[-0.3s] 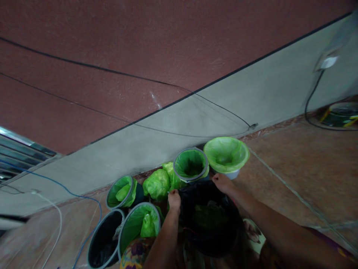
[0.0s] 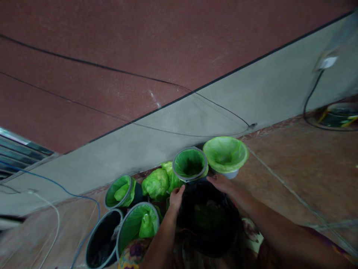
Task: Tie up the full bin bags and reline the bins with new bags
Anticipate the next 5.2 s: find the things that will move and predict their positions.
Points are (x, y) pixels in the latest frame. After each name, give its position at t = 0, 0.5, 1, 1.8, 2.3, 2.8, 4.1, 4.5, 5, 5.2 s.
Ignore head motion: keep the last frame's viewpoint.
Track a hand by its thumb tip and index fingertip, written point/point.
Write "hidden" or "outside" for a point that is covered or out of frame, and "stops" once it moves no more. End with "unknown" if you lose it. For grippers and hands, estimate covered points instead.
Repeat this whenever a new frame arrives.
black bin bag with red drawstring: (207, 211) (207, 212) (205, 214) (208, 220) (210, 221) (206, 223) (206, 218) (209, 222) (210, 228) (212, 228)
left hand: (183, 187)/(183, 190) (178, 187)/(180, 186) (179, 232)/(181, 234) (187, 204)/(187, 200) (188, 199)/(190, 196) (188, 197)/(189, 190) (188, 202)/(191, 204) (192, 201)/(194, 202) (200, 206)/(202, 208) (209, 213)/(210, 216)
right hand: (207, 177)/(210, 183) (215, 184)/(210, 183) (223, 193)/(225, 197) (197, 188)/(199, 192) (197, 183)/(196, 187) (188, 206)/(190, 211) (229, 215)/(228, 216) (200, 203)/(210, 212) (189, 215)/(199, 220) (188, 215)/(196, 219)

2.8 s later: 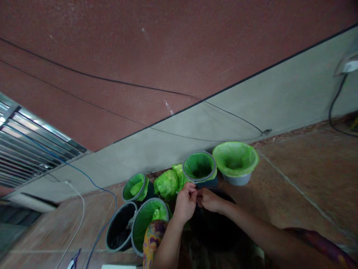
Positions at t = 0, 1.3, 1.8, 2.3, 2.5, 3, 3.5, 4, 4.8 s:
black bin bag with red drawstring: (210, 217) (211, 214) (214, 217) (215, 222) (216, 222) (215, 220) (215, 218) (215, 220) (215, 217)
left hand: (195, 193)/(196, 187) (195, 198)/(198, 201) (199, 198)/(201, 199) (206, 203)/(208, 206) (214, 210)/(216, 213) (206, 204)/(210, 211) (207, 209)/(211, 208) (206, 209)/(213, 209) (202, 206)/(205, 211)
right hand: (195, 201)/(197, 205) (234, 214)/(233, 214) (206, 198)/(215, 208) (196, 206)/(204, 212) (194, 206)/(202, 211) (205, 194)/(211, 198) unknown

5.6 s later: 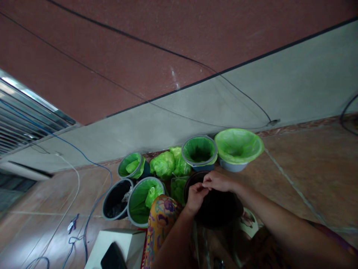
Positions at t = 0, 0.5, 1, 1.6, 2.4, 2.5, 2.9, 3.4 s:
left hand: (209, 188)/(209, 189) (205, 187)/(205, 187) (204, 189)/(203, 187) (200, 187)/(202, 181) (202, 187)/(204, 188) stops

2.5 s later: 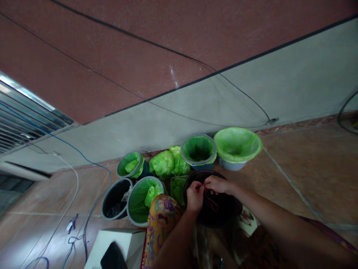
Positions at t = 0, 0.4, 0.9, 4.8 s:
black bin bag with red drawstring: (210, 200) (211, 201) (210, 200) (170, 154)
left hand: (202, 187)/(204, 187) (202, 187)/(205, 189) (202, 187)/(204, 189) (167, 166)/(165, 160)
right hand: (206, 187)/(206, 191) (206, 186)/(203, 188) (208, 187)/(207, 189) (174, 156)/(174, 149)

